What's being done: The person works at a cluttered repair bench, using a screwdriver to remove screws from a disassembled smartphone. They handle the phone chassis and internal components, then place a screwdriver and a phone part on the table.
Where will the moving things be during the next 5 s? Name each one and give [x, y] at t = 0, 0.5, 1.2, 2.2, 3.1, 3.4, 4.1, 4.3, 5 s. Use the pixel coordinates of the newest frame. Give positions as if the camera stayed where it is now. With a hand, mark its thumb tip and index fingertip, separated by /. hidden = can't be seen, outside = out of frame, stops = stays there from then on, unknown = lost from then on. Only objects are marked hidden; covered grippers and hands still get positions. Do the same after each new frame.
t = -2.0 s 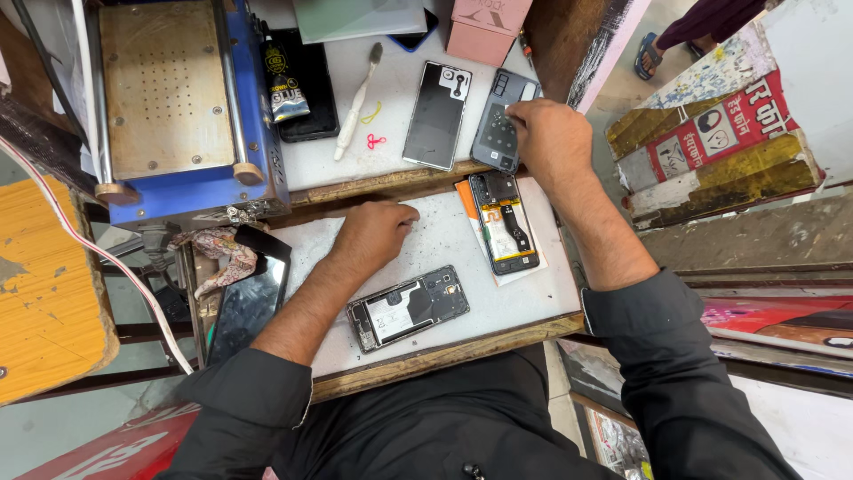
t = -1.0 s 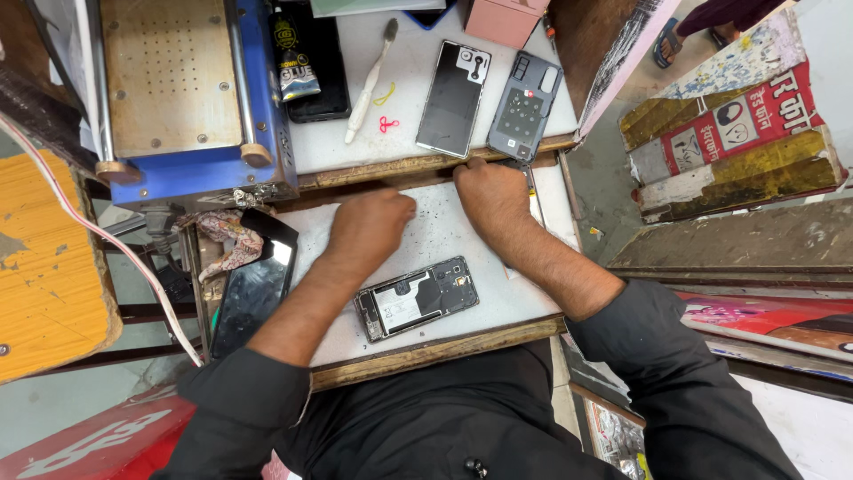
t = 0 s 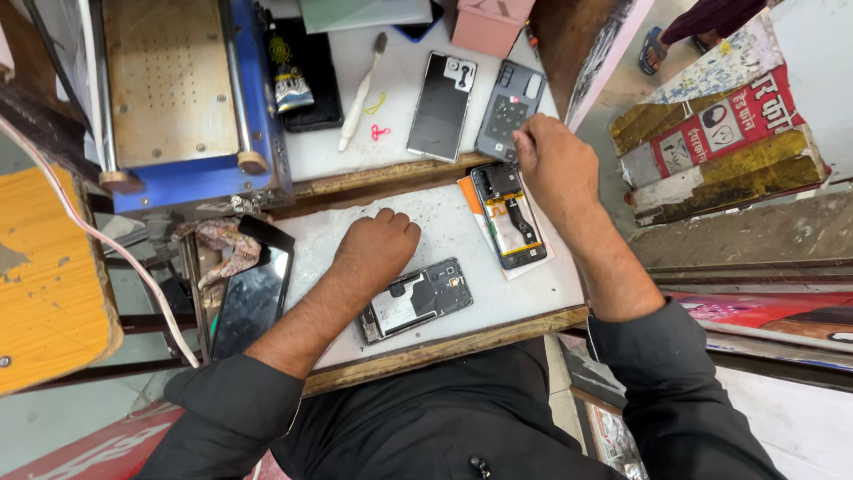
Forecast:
thin metal tweezers: hidden hidden hidden [329, 317] [310, 224] stops
black-screen smartphone: [253, 289] [253, 289] [253, 289] [253, 289] [253, 289] [253, 289] [270, 228] [267, 226] [263, 295]
patterned cloth rag: [228, 249] [228, 249] [228, 249] [228, 249] [228, 249] [228, 249] [219, 232] [213, 231] [234, 245]
left hand: [397, 245]/[400, 239] [476, 147]/[475, 139] [493, 126]/[479, 112] [307, 324]/[292, 324] [388, 340]/[374, 292] [341, 298]/[315, 270] [285, 245]/[270, 236] [291, 238]/[276, 231] [249, 304]/[225, 281]
right hand: [515, 136]/[526, 135] [548, 100]/[553, 96] [500, 429]/[487, 452] [467, 309]/[457, 293] [445, 302]/[450, 264] [458, 295]/[456, 269] [463, 290]/[460, 275] [462, 290]/[461, 282] [470, 287]/[468, 291]

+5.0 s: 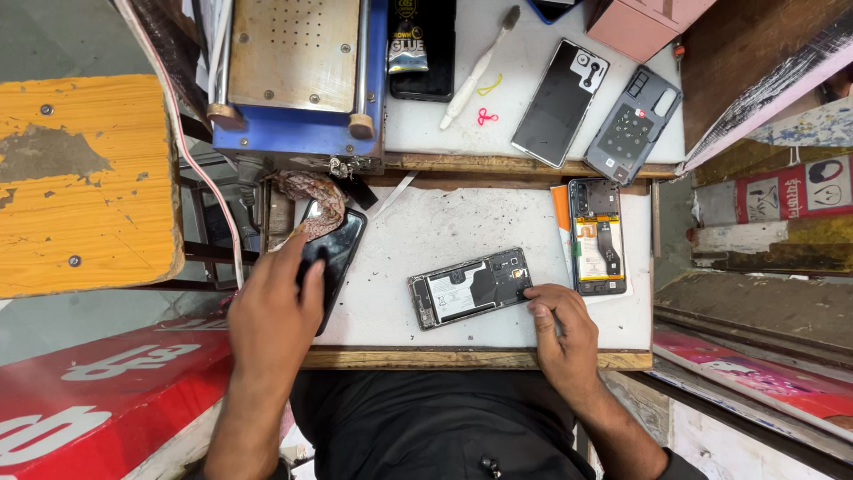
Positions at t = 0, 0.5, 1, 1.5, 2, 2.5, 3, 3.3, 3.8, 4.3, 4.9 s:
pink box: [642, 25] [642, 25] [655, 2] outside [635, 5] outside outside [457, 2] outside outside [637, 13]
black-screen smartphone: [328, 256] [308, 270] stops
patterned cloth rag: [317, 203] [323, 187] [314, 223] stops
left hand: [318, 265]/[301, 237] [351, 232]/[322, 191] [390, 322]/[395, 312] [397, 323]/[397, 312] [394, 324]/[394, 314] [395, 325]/[394, 316] [403, 325]/[403, 315] [402, 327]/[402, 316] [403, 328]/[403, 318] [406, 327]/[406, 319] [399, 356]/[402, 348]
right hand: [536, 304]/[532, 306] [542, 300]/[539, 287] [613, 40]/outside [611, 16]/outside [664, 2]/outside [598, 4]/outside [418, 51]/outside [435, 50]/outside [620, 16]/outside [653, 9]/outside [653, 56]/outside

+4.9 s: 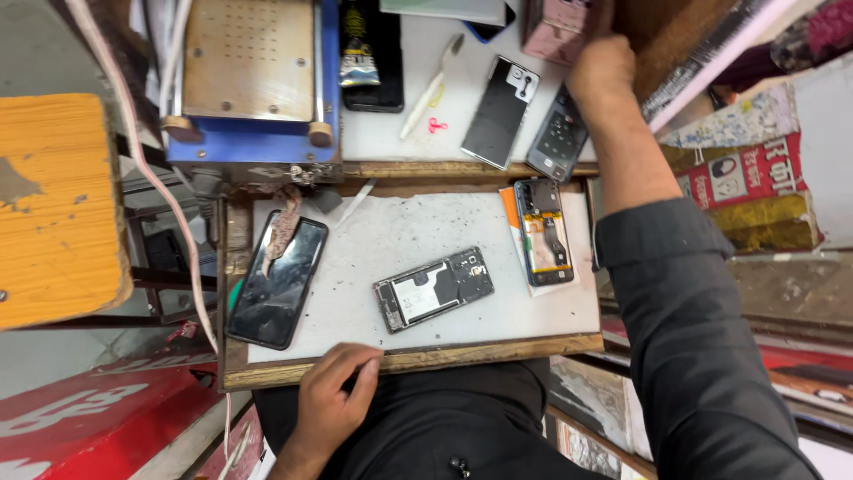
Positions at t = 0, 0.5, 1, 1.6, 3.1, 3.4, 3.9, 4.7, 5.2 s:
pink box: [560, 29] [557, 11] [558, 25] stops
black-screen smartphone: [277, 280] [277, 280] [277, 280] [298, 287] [305, 276] stops
left hand: [374, 360]/[376, 352] [394, 398]/[399, 391] [353, 396]/[360, 392] [330, 365]/[310, 348] [298, 371]/[321, 368] [302, 367]/[326, 366] [262, 259]/[247, 237] [219, 208]/[227, 224] [250, 289]/[239, 275]
right hand: [577, 66]/[616, 3] [573, 67]/outside [626, 71]/[619, 30] [744, 232]/[748, 235] [577, 305]/[575, 298] [579, 302]/[579, 293] [589, 302]/[590, 298] [602, 299]/[589, 294] [653, 303]/[648, 288]

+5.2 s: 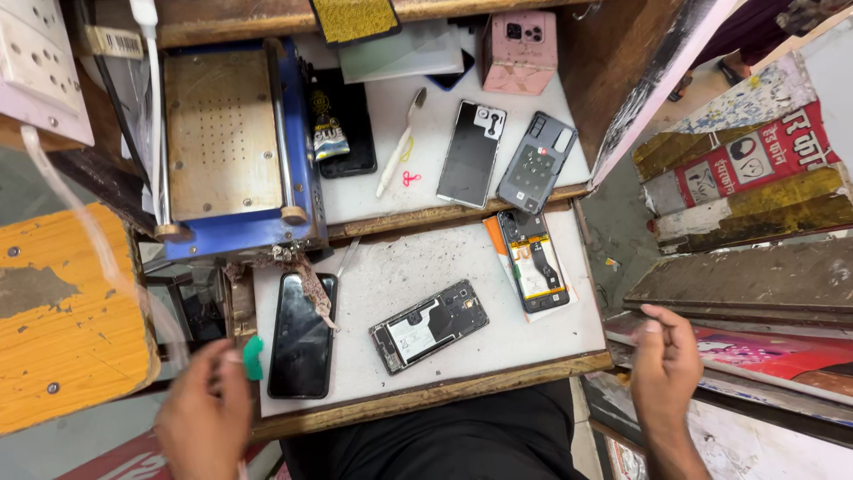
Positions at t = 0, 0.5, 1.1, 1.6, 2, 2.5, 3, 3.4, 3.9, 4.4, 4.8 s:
orange-gold screwdriver: hidden [462, 397] [297, 360] [337, 343] [342, 339] hidden hidden hidden hidden hidden hidden
left hand: [240, 358]/[230, 345] [443, 426]/[442, 391] [309, 356]/[293, 346] [366, 334]/[332, 327] [368, 334]/[338, 327] [375, 339]/[362, 327] [371, 341]/[366, 333] [356, 344]/[376, 316] [365, 335]/[381, 315] [366, 346]/[377, 326] [371, 332]/[365, 318]
right hand: [647, 326]/[642, 309] [520, 329]/[505, 324] [466, 345]/[464, 337] [441, 364]/[433, 351] [442, 364]/[436, 352] [444, 363]/[436, 352] [448, 371]/[441, 364] [420, 415]/[408, 405] [395, 345]/[392, 330] [389, 341]/[390, 330] [386, 340]/[385, 327]

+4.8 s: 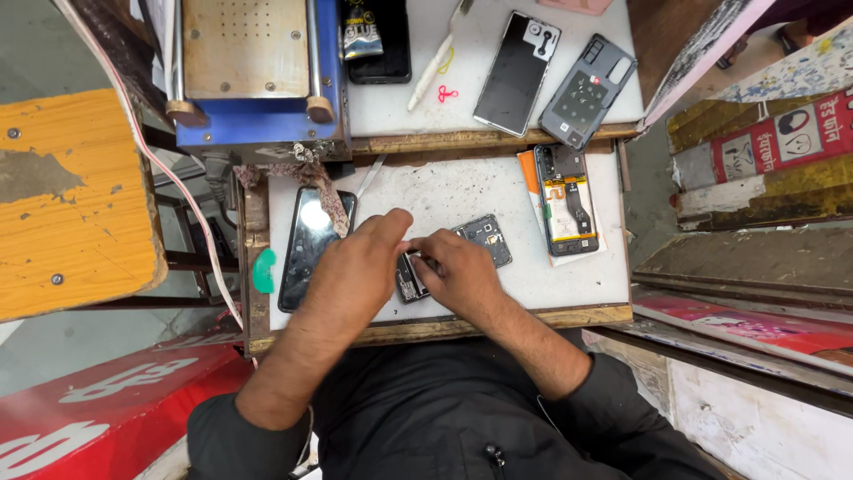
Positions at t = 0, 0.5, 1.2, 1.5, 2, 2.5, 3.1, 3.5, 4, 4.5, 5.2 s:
left hand: [405, 244]/[401, 227] [397, 245]/[377, 232] [389, 249]/[411, 224] [411, 246]/[399, 240] [400, 255]/[400, 228] [366, 256]/[344, 234] [354, 264]/[331, 241] [355, 261]/[331, 240] [362, 257]/[338, 238] [361, 263]/[337, 245] [374, 258]/[354, 234]
right hand: [414, 259]/[414, 247] [413, 261]/[408, 247] [414, 265]/[413, 249] [413, 267]/[414, 253] [410, 267]/[411, 252] [407, 268]/[405, 256] [406, 258]/[401, 242] [430, 218]/[430, 209] [480, 186]/[486, 182] [515, 118]/[521, 114] [441, 226]/[435, 211]

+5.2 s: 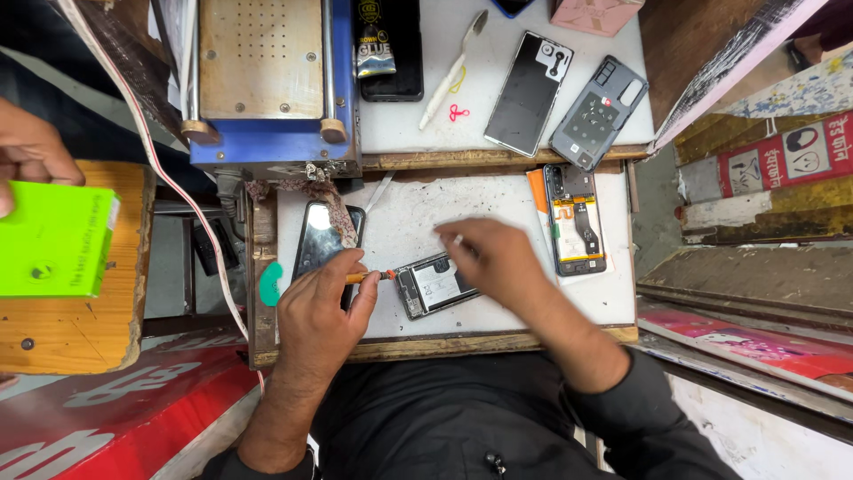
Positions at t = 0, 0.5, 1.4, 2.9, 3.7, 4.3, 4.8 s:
left hand: [377, 275]/[357, 252] [385, 275]/[374, 253] [396, 269]/[377, 252] [402, 267]/[376, 257] [363, 285]/[339, 266] [374, 285]/[352, 266] [386, 291]/[367, 268]
right hand: [444, 244]/[439, 229] [423, 283]/[420, 275] [451, 229]/[474, 167] [407, 288]/[403, 269] [403, 281]/[408, 277] [458, 254]/[450, 238] [436, 321]/[425, 306]

